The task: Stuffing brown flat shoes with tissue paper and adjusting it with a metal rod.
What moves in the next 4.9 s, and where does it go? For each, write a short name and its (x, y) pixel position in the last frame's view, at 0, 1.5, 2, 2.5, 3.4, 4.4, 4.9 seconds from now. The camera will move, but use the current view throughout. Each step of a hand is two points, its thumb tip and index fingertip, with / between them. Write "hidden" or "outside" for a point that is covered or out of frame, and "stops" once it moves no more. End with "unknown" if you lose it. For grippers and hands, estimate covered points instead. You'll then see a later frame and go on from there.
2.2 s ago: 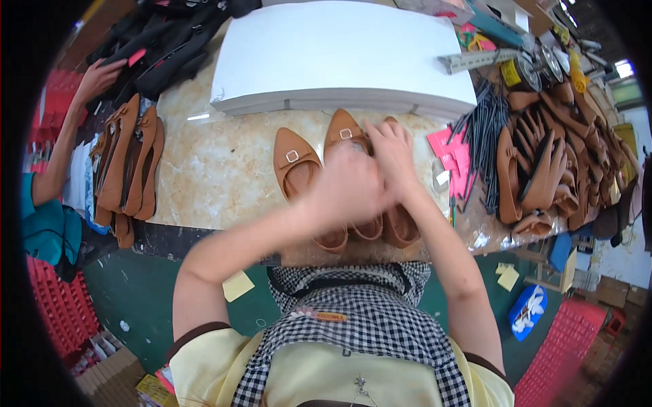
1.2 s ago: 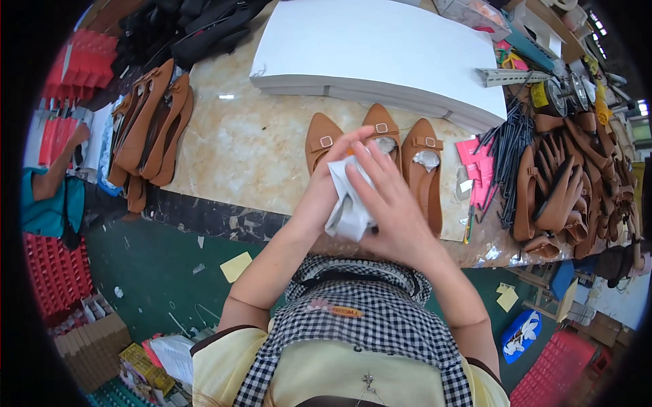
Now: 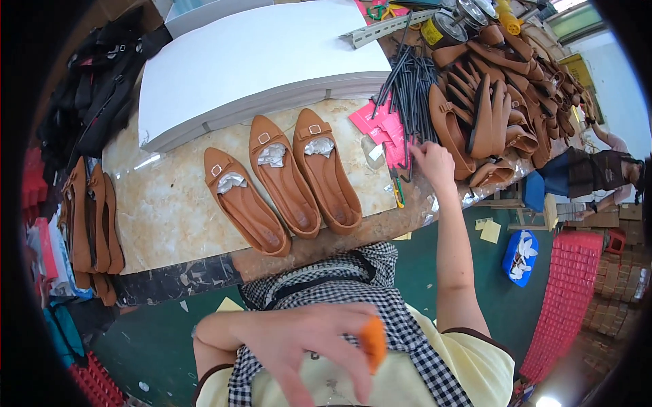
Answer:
brown flat shoe with buckle: (246, 205) (241, 181) (220, 207) (198, 215) stops
brown flat shoe with buckle: (284, 178) (284, 178) (284, 178) (284, 178) (251, 180) (239, 174) (256, 190)
white tissue paper: (231, 182) (239, 143) (209, 177) hidden hidden hidden hidden
white tissue paper: (271, 156) (271, 156) (271, 156) (271, 156) (242, 149) (236, 145) (251, 158)
thin dark rod: (410, 158) (251, 175) (225, 224) (195, 229) stops
thin dark rod: hidden hidden hidden hidden (409, 141) (259, 167) (266, 199)
left hand: outside/(358, 388) (229, 196)/(250, 179) (212, 219)/(225, 210) (264, 204)/(241, 187) (223, 196)/(260, 187) (219, 198)/(245, 178) (234, 207)/(253, 196)
right hand: (415, 145)/(424, 151) (275, 206)/(272, 191) (317, 166)/(309, 149) (387, 67)/(401, 71) (420, 164)/(423, 157) (284, 205)/(278, 189) (288, 207)/(282, 189)

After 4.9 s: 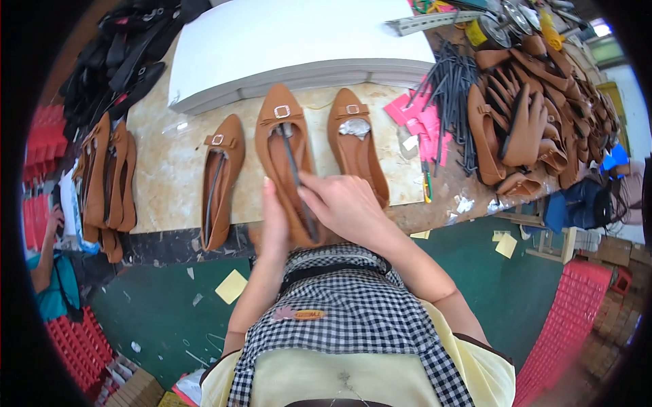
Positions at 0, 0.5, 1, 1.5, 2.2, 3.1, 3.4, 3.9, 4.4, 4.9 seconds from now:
brown flat shoe with buckle: (220, 181) (220, 181) (220, 181) (220, 181) (214, 187) (122, 153) (122, 172) stops
brown flat shoe with buckle: (285, 163) (257, 175) (257, 175) (257, 175) (261, 160) (152, 133) (151, 143) stops
brown flat shoe with buckle: (357, 151) (362, 159) (310, 140) (297, 139) (293, 190) (166, 161) stops
brown flat shoe with buckle: (517, 126) (517, 126) (517, 126) (517, 126) (517, 126) (517, 126) (505, 119) (277, 170) (264, 180) (264, 180)
brown flat shoe with buckle: hidden hidden hidden hidden hidden (545, 139) (541, 123) (373, 124) (309, 149) (309, 149)
brown flat shoe with buckle: hidden hidden hidden hidden hidden (531, 134) (523, 114) (334, 157) (371, 154) (360, 115)
white tissue paper: (283, 130) (265, 139) hidden hidden (278, 143) hidden hidden hidden hidden hidden
white tissue paper: (354, 128) (365, 129) (313, 106) (300, 106) (302, 180) hidden hidden hidden hidden hidden
thin dark rod: (213, 195) (213, 195) (213, 195) (213, 195) (210, 215) hidden hidden (122, 186) stops
thin dark rod: (294, 173) (254, 185) (254, 185) (254, 185) (258, 168) hidden hidden (147, 161) stops
thin dark rod: hidden (456, 165) (448, 165) (320, 141) (285, 200) hidden hidden (156, 177) stops
left hand: (259, 177)/(280, 168) (348, 168)/(336, 147) (270, 155)/(307, 144) (267, 162)/(289, 137) (273, 198)/(255, 172) (144, 167)/(133, 148) (272, 162)/(270, 129) (271, 185)/(273, 169) (290, 29)/outside (381, 245)/(377, 235)
right hand: (317, 183)/(313, 164) (451, 142)/(454, 124) (442, 156)/(444, 159) (342, 177)/(336, 157) (405, 182)/(399, 160) (533, 154)/(540, 155) (509, 118)/(513, 113) (348, 173)/(363, 174) (361, 207)/(369, 199) (408, 169)/(400, 148)

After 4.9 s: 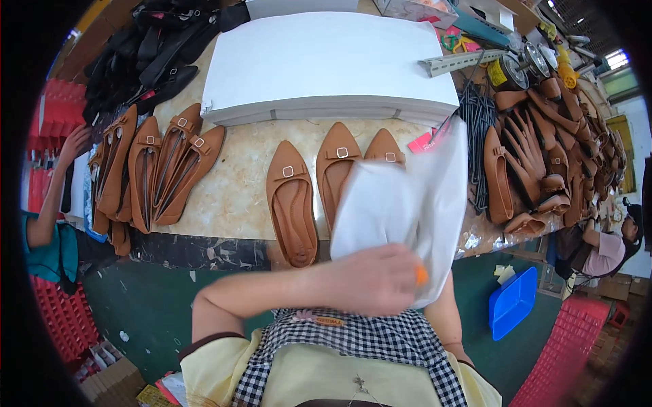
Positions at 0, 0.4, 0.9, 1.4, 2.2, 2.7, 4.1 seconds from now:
brown flat shoe with buckle: (384, 151) (384, 151) (378, 191) (382, 185) stops
white tissue paper: (399, 209) (368, 226) (376, 174) (385, 166) stops
white tissue paper: hidden hidden hidden hidden (331, 214) (323, 165) (326, 159)
left hand: (394, 273)/(392, 264) (365, 192)/(364, 180) (401, 261)/(389, 252) (335, 66)/(333, 43) (318, 165)/(311, 140) (371, 249)/(359, 243) (336, 222)/(331, 205)
right hand: (424, 206)/(417, 184) (376, 243)/(397, 186) (378, 181)/(375, 152) (403, 194)/(413, 164) (347, 230)/(354, 166) (334, 170)/(332, 164) (356, 205)/(358, 168)

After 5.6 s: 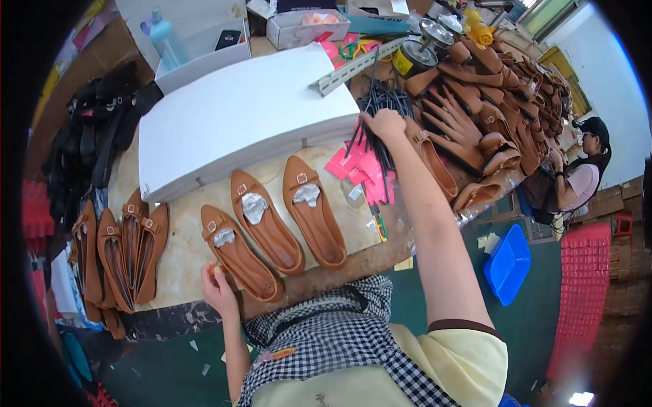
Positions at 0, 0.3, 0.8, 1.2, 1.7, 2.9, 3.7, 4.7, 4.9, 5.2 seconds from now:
brown flat shoe with buckle: (240, 254) (240, 254) (240, 254) (240, 254) (240, 254) (220, 218) (227, 223) (202, 261) stops
brown flat shoe with buckle: (266, 224) (266, 224) (266, 224) (266, 224) (266, 224) (266, 224) (266, 224) (236, 218) (227, 220) (225, 222)
white tissue paper: (254, 208) (254, 208) (254, 208) (254, 208) (254, 208) (254, 208) (254, 208) (229, 195) (221, 195) (222, 197)
white tissue paper: (224, 237) (224, 237) (224, 237) (224, 237) (224, 237) (213, 189) (223, 192) hidden hidden hidden
bunch of thin dark rods: (383, 117) (387, 124) (433, 116) (408, 127) (382, 143) stops
thin dark rod: hidden hidden hidden hidden hidden (242, 217) (234, 220) (196, 275) stops
left hand: (216, 267)/(217, 263) (216, 266)/(215, 261) (215, 265)/(214, 260) (215, 266)/(214, 261) (219, 264)/(209, 251) (197, 241)/(226, 217) (215, 252)/(241, 229) (230, 233)/(248, 222) (215, 237)/(233, 220) (211, 243)/(232, 222)
right hand: (360, 116)/(381, 117) (373, 118)/(383, 118) (422, 104)/(418, 101) (394, 127)/(397, 121) (390, 142)/(387, 141) (267, 247)/(262, 232) (242, 244)/(240, 227) (319, 221)/(316, 204) (283, 262)/(273, 240) (270, 256)/(264, 240)

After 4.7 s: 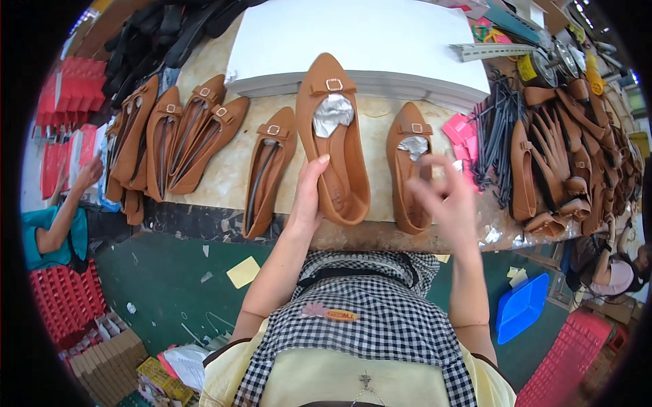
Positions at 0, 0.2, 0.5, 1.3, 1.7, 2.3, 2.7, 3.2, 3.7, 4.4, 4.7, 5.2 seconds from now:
brown flat shoe with buckle: (333, 140) (324, 138) (323, 139) (339, 149) (333, 149) (338, 162) (309, 167) stops
brown flat shoe with buckle: (410, 168) (410, 168) (410, 168) (410, 168) (410, 168) (410, 168) (417, 171) (347, 144) (360, 156) (361, 163) (365, 151) (387, 162)
white tissue paper: (413, 148) (413, 148) (413, 148) (413, 148) (413, 148) (413, 148) (420, 148) (350, 114) hidden hidden hidden hidden
white tissue paper: (332, 114) (324, 110) (324, 113) (339, 111) (335, 111) (347, 122) hidden hidden hidden hidden hidden hidden
thin dark rod: hidden (355, 157) (349, 153) (362, 153) (355, 152) (343, 179) (299, 181) stops
thin dark rod: hidden hidden hidden hidden hidden hidden hidden (425, 148) (379, 149) (384, 146) (376, 158) (464, 162)
left hand: (319, 154)/(338, 150) (300, 151)/(324, 141) (293, 156)/(322, 143) (305, 157)/(339, 151) (299, 159)/(332, 151) (318, 166)/(333, 162) (402, 172)/(387, 147) (333, 151)/(348, 146) (336, 173)/(360, 161) (331, 175)/(361, 164) (332, 158)/(367, 153) (365, 137)/(342, 136)
right hand: (421, 181)/(425, 162) (370, 207)/(367, 179) (361, 195)/(359, 175) (379, 190)/(377, 174) (371, 188)/(369, 178) (369, 187)/(372, 165) (495, 159)/(496, 169) (432, 186)/(438, 160) (383, 170)/(384, 155) (390, 161)/(389, 151) (376, 176)/(380, 152) (464, 184)/(470, 173)

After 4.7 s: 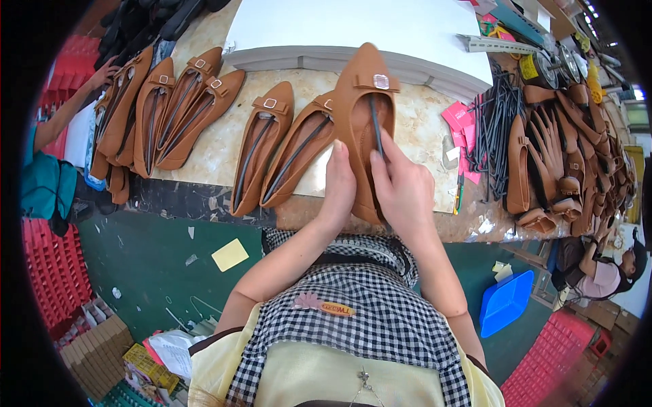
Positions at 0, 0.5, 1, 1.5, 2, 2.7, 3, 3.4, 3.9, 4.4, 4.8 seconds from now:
brown flat shoe with buckle: (365, 130) (386, 143) (378, 144) (381, 125) (384, 102) (373, 145) (374, 144) (384, 138) (372, 137) (358, 124) (364, 140)
white tissue paper: hidden hidden (366, 21) (394, 103) (370, 175) (372, 131) (368, 131) (390, 120) (376, 110) (361, 103) (370, 117)
thin dark rod: (378, 137) (462, 150) (467, 164) (467, 164) (467, 164) (467, 164) (467, 164) (467, 164) (468, 152) (387, 124) (373, 136)
left hand: (330, 136)/(365, 133) (365, 116)/(341, 114) (366, 13)/outside (441, 165)/(439, 147) (356, 119)/(350, 103) (398, 212)/(384, 209) (401, 219)/(388, 217) (383, 175)/(379, 143) (347, 136)/(380, 145) (328, 134)/(351, 128) (347, 155)/(367, 149)
right hand: (376, 155)/(381, 132) (461, 172)/(467, 161) (369, 213)/(374, 189) (450, 175)/(452, 149) (385, 179)/(414, 119) (381, 134)/(384, 110) (370, 125)/(385, 96) (393, 115)/(412, 97) (464, 167)/(469, 164) (397, 158)/(393, 141) (377, 162)/(384, 140)

